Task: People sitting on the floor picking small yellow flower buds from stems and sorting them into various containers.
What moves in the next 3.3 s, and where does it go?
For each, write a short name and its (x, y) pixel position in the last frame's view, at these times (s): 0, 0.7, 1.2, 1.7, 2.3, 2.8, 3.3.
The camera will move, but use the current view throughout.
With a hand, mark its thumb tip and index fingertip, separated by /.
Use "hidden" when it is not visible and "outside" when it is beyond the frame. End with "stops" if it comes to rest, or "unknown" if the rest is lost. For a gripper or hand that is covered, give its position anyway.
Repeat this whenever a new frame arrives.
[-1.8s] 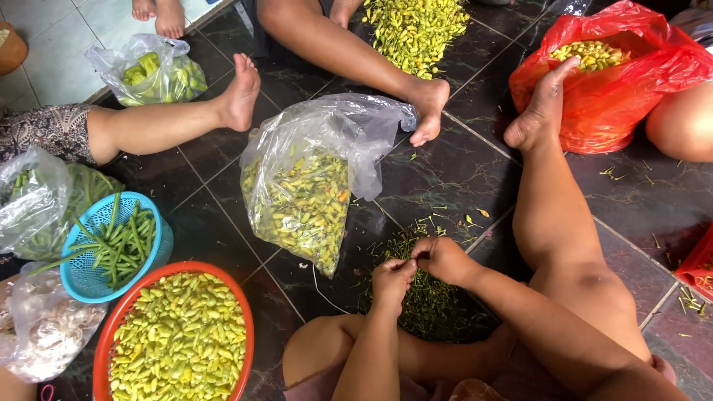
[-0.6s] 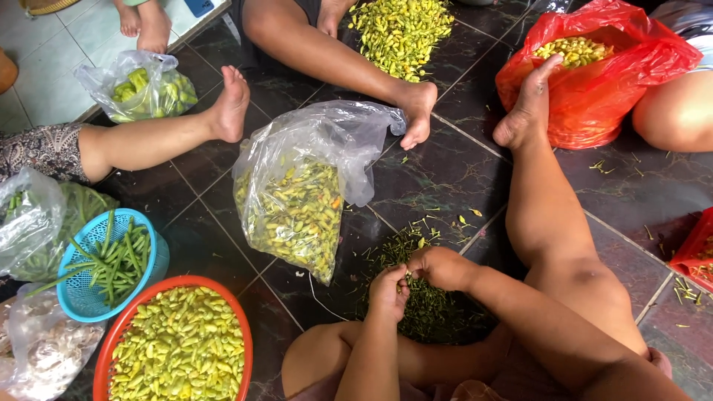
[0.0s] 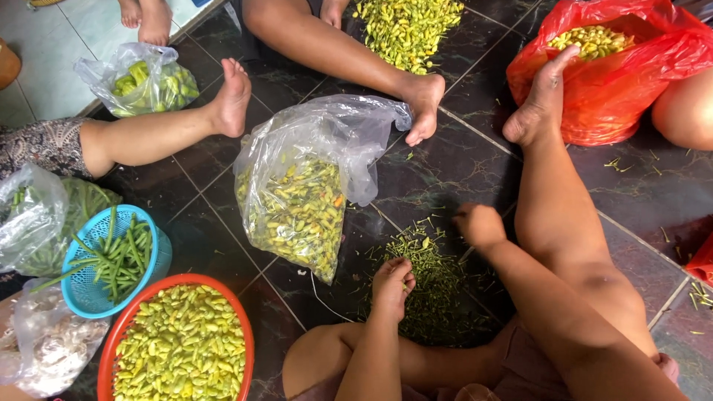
handful of yellow buds: (403, 284) (398, 279) (393, 275) (402, 267) (386, 285) (388, 285) (328, 296)
left hand: (408, 261)/(405, 261) (407, 262)/(405, 260) (387, 257)/(388, 253) (414, 263)/(404, 261) (381, 266)/(379, 265) (377, 267)/(384, 269) (313, 288)/(317, 286)
right hand: (457, 221)/(458, 217) (409, 254)/(412, 257) (450, 227)/(446, 225) (409, 256)/(409, 255) (428, 247)/(420, 241) (408, 264)/(408, 260) (419, 296)/(423, 290)

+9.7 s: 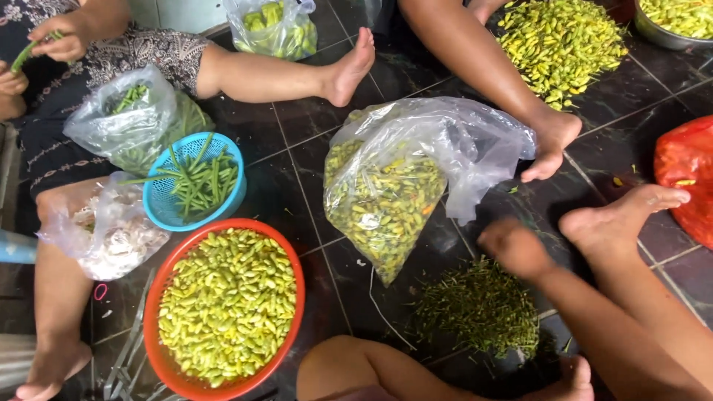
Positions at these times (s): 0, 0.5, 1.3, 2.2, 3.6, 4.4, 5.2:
red plastic bag of scraps: hidden hidden hidden (691, 122) (636, 151) (632, 166) (604, 161)
pile of green stems: (479, 309) (472, 317) (456, 290) (484, 296) (563, 318) (597, 175) (597, 175)
right hand: (483, 242)/(481, 239) (487, 275)/(485, 248) (470, 344)/(455, 282) (476, 339)/(470, 308) (564, 306)/(581, 272) (613, 171)/(632, 163) (439, 331)/(435, 273)

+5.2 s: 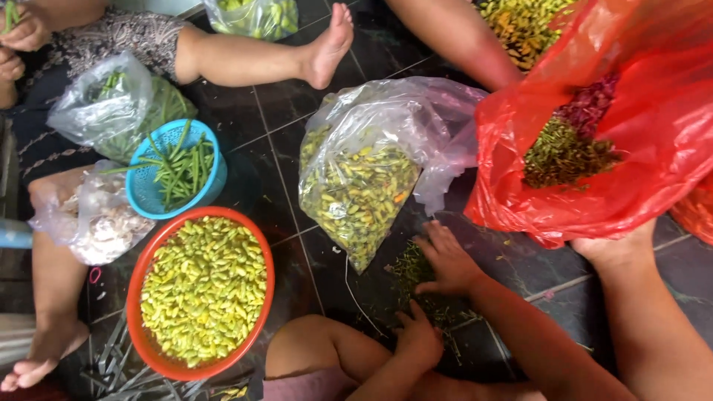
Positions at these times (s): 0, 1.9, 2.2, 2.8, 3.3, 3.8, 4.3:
red plastic bag of scraps: (590, 134) (590, 134) (590, 134) (590, 134) (590, 134) (604, 90) (639, 99)
left hand: (436, 330)/(410, 303) (360, 289)/(354, 283) (332, 280)/(318, 267) (355, 256)/(339, 245) (553, 232)/(567, 212) (597, 186)/(600, 182) (581, 208)/(597, 166)
right hand: (419, 294)/(417, 239) (457, 315)/(470, 254) (374, 318)/(366, 276) (440, 273)/(450, 272) (660, 52)/(662, 56) (604, 241)/(670, 153) (499, 271)/(504, 253)

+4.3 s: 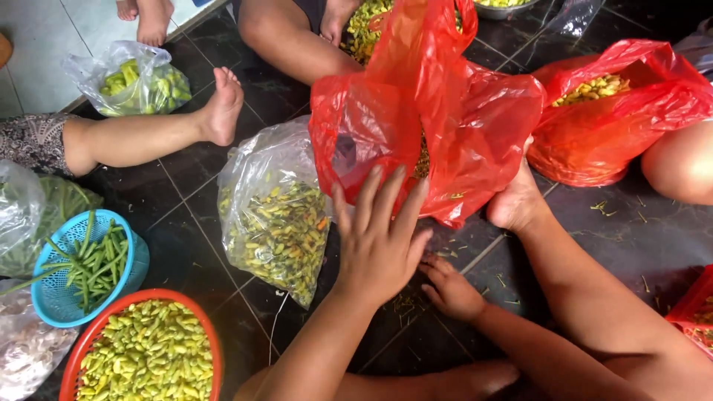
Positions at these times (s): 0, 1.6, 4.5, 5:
clear plastic bag of yellow-green buds: (275, 212) (275, 212) (279, 186) (330, 197)
red plastic bag of scraps: (429, 123) (435, 128) outside outside
left hand: (428, 221)/(419, 185) (365, 140)/(341, 132) outside (246, 249)/(290, 255)
right hand: (424, 279)/(423, 261) (408, 280)/(409, 281) (280, 183)/(258, 133) (429, 249)/(413, 246)

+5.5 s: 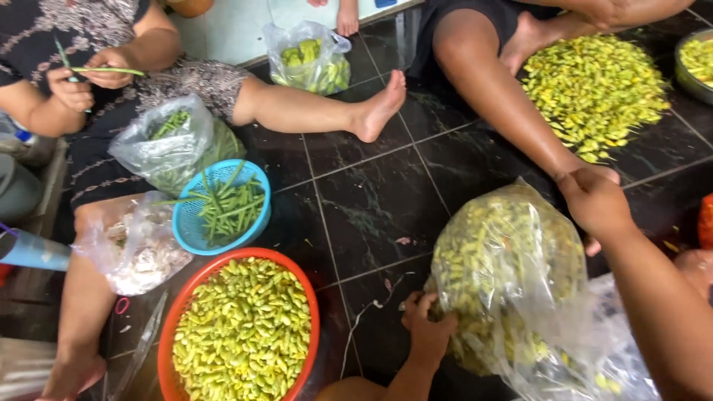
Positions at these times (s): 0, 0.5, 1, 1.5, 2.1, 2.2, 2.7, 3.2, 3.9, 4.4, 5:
clear plastic bag of yellow-green buds: (515, 284) (498, 279) (473, 281) (459, 293) (443, 279) (435, 280) (464, 280) (490, 346) (453, 257) (447, 222) (428, 237)
left hand: (455, 313)/(440, 298) (411, 294)/(404, 280) (361, 286)/(347, 264) (350, 260)/(326, 262) (322, 251)/(331, 244) (310, 240)/(319, 230) (269, 199)/(276, 186) (241, 181)/(246, 172) (361, 257)/(349, 251) (344, 225)/(344, 220) (391, 262)/(368, 279)
right hand: (564, 191)/(565, 195) (533, 207)/(544, 200) (578, 208)/(563, 190) (511, 193)/(540, 195) (546, 142)/(539, 139) (562, 120)/(555, 113) outside/(712, 40) outside (512, 249)/(523, 252) (497, 162)/(501, 167) (494, 264)/(507, 245)

